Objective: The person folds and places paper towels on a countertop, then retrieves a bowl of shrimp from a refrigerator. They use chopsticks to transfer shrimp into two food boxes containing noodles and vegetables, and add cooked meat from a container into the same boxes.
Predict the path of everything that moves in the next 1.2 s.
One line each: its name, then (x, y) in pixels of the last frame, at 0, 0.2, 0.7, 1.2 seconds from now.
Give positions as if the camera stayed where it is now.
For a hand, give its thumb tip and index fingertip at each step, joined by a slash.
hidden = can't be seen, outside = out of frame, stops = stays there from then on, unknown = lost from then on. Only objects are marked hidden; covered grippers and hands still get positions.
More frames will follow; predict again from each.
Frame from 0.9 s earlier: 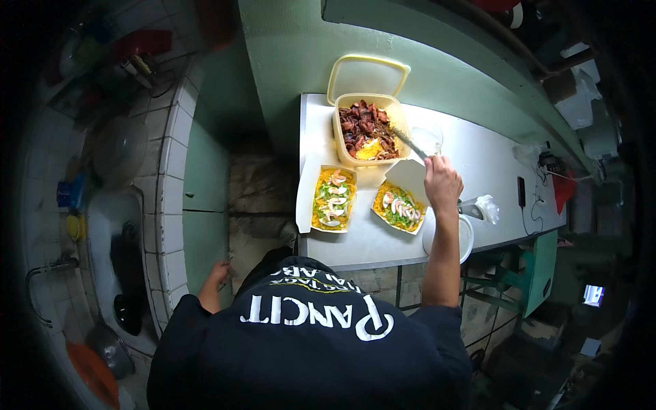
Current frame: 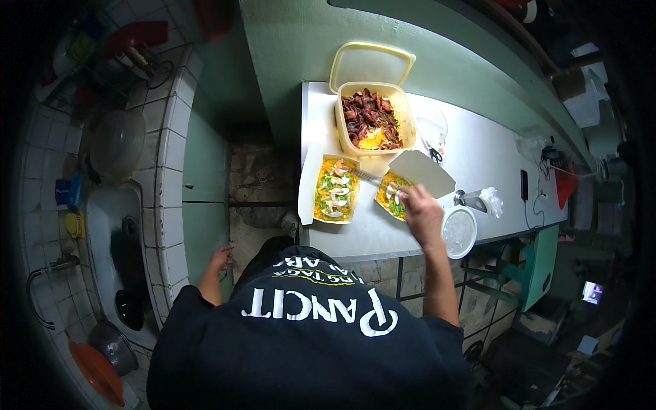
metal tongs: (381, 182) (364, 197) (422, 138) (408, 128)
right hand: (403, 197)/(406, 191) (382, 211)/(386, 205) (435, 153)/(436, 153) (424, 127)/(429, 130)

